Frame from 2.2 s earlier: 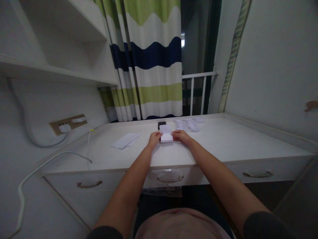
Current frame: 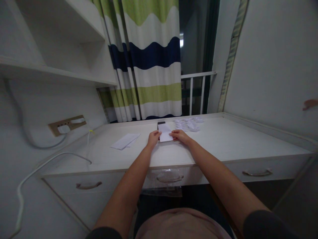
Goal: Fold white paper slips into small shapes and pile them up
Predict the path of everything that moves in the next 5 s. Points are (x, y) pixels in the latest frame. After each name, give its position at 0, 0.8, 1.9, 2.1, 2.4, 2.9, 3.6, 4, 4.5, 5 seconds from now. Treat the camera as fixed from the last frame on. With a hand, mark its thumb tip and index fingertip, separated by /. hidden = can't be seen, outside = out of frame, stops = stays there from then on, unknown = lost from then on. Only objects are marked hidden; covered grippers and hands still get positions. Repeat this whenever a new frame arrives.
right hand: (169, 135)/(171, 135) (170, 133)/(172, 134) (171, 129)/(173, 129) (172, 129)/(174, 129) (172, 128)/(174, 129) (173, 128)/(175, 129) (171, 134)/(171, 131) stops

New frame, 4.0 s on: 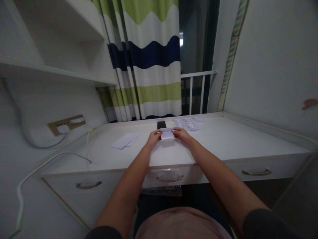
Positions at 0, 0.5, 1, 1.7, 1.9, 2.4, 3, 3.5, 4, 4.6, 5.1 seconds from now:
left hand: (164, 132)/(164, 130) (163, 133)/(165, 132) (163, 133)/(162, 130) (167, 137)/(167, 133) (165, 133)/(166, 133) (164, 132)/(165, 132) (166, 133)/(165, 133) (166, 131)/(165, 133) (166, 133)/(165, 134) (167, 134)/(166, 136) (166, 135)/(164, 138)

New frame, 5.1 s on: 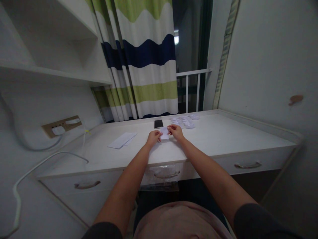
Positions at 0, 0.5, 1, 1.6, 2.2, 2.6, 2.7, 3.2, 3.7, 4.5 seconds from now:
white paper slip: (164, 133) (165, 132) (166, 131) (162, 134) (163, 134) (163, 135) (163, 135) (162, 137) (161, 136) (158, 137)
left hand: (163, 134)/(161, 136) (164, 134)/(163, 137) (163, 132)/(162, 137) (164, 133)/(162, 130) (158, 132)/(160, 129) (162, 134)/(159, 128) (162, 134)/(160, 129) (159, 130)/(159, 132) stops
right hand: (167, 128)/(167, 128) (168, 127)/(168, 128) (169, 125)/(169, 126) (164, 129)/(165, 129) (166, 131)/(166, 129) (165, 131)/(164, 130) (164, 132)/(164, 130) (163, 132)/(163, 132) (163, 132)/(162, 130) (162, 136)/(158, 134)

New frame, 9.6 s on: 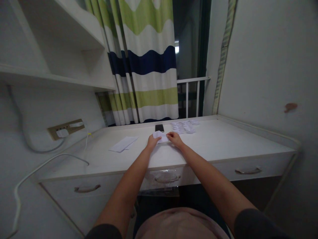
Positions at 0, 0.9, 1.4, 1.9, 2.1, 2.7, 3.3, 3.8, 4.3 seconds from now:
white paper slip: (161, 137) (161, 137) (164, 141) (166, 142) stops
left hand: (161, 138)/(160, 135) (163, 138)/(161, 135) (166, 139)/(164, 136) (164, 136)/(166, 134) (164, 137)/(167, 134) (166, 135)/(168, 135) (167, 139)/(166, 134) stops

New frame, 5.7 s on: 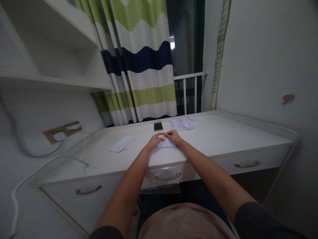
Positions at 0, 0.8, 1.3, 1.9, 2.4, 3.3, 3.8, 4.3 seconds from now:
white paper slip: (166, 141) (166, 140) (166, 139) (167, 139) (167, 140) (168, 140) (162, 134) (162, 135)
left hand: (165, 140)/(166, 134) (165, 138)/(165, 134) (164, 135)/(165, 133) (165, 135)/(165, 140) (167, 137)/(165, 141) (166, 139)/(166, 137) (161, 134)/(161, 132) (161, 134)/(161, 133)
right hand: (163, 135)/(164, 139) (165, 133)/(165, 136) (166, 131)/(166, 135) (165, 132)/(166, 136) (163, 134)/(168, 138) (164, 132)/(165, 137) (164, 136)/(162, 132) (163, 136)/(162, 132)

